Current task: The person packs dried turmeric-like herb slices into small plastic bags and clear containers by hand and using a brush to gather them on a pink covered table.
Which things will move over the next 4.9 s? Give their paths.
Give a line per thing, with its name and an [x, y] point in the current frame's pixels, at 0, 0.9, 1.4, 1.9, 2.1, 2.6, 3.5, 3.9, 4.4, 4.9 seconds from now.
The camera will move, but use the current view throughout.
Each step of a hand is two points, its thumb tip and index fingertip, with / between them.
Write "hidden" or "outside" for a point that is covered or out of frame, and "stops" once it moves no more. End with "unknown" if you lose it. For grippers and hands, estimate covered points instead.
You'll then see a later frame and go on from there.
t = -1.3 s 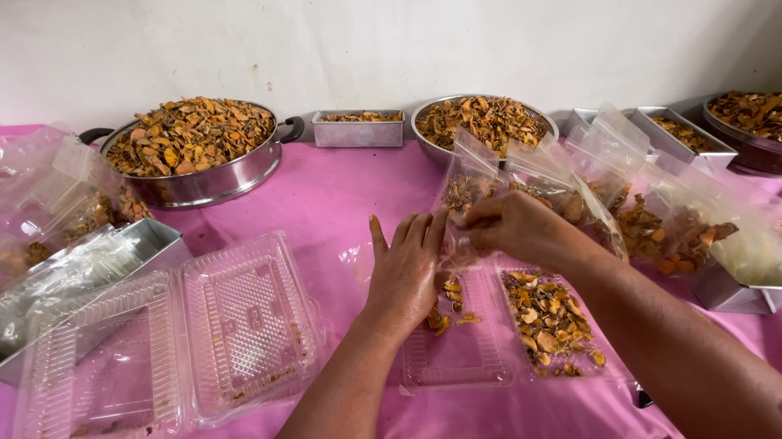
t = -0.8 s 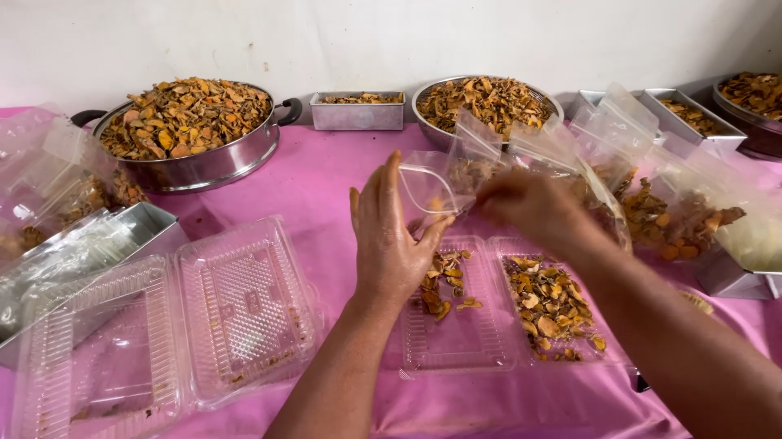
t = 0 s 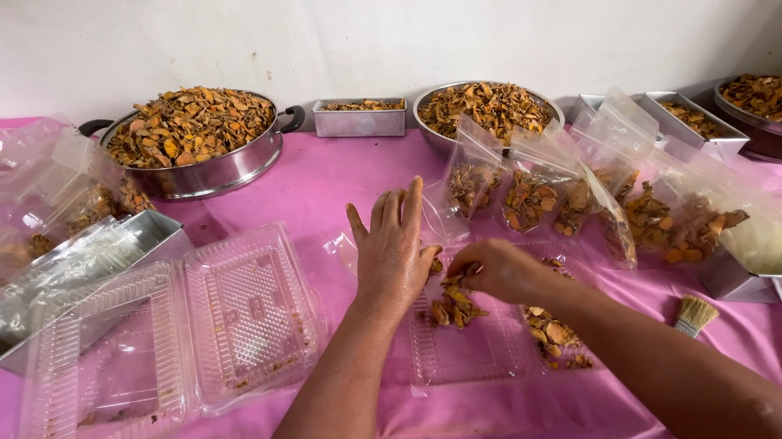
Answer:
small clear zip bag: [440, 219] [452, 231] [408, 185] [431, 206] [434, 211] [456, 222] [416, 195] [418, 199] [430, 202] [435, 207]
left hand: [435, 250]/[416, 180] [455, 261]/[442, 189] [431, 208]/[368, 153] [428, 236]/[407, 171] [427, 241]/[411, 177] [446, 253]/[433, 187] [439, 219]/[381, 167] [436, 224]/[383, 168] [435, 229]/[397, 168] [428, 232]/[408, 171]
right hand: [465, 288]/[451, 279] [472, 233]/[447, 223] [500, 194]/[487, 183] [439, 285]/[431, 288] [452, 288]/[439, 289] [477, 218]/[463, 198] [464, 277]/[457, 260] [460, 289]/[455, 270] [442, 333]/[430, 291] [462, 301]/[441, 302]

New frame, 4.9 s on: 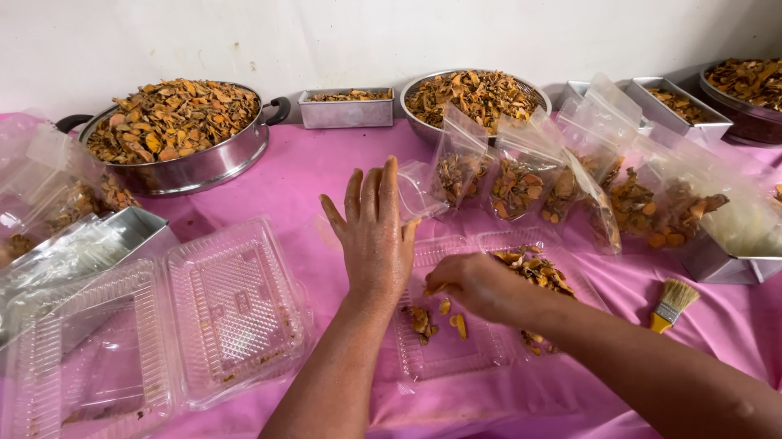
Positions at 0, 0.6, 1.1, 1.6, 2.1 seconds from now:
small clear zip bag: [418, 195] [421, 199] [363, 182] [392, 189] [417, 192]
left hand: [413, 221]/[390, 159] [428, 227]/[394, 162] [403, 191]/[319, 155] [425, 203]/[353, 155] [423, 221]/[389, 159]
right hand: [448, 289]/[428, 291] [437, 191]/[418, 179] [473, 165]/[449, 154] [439, 317]/[421, 308] [441, 322]/[433, 324]

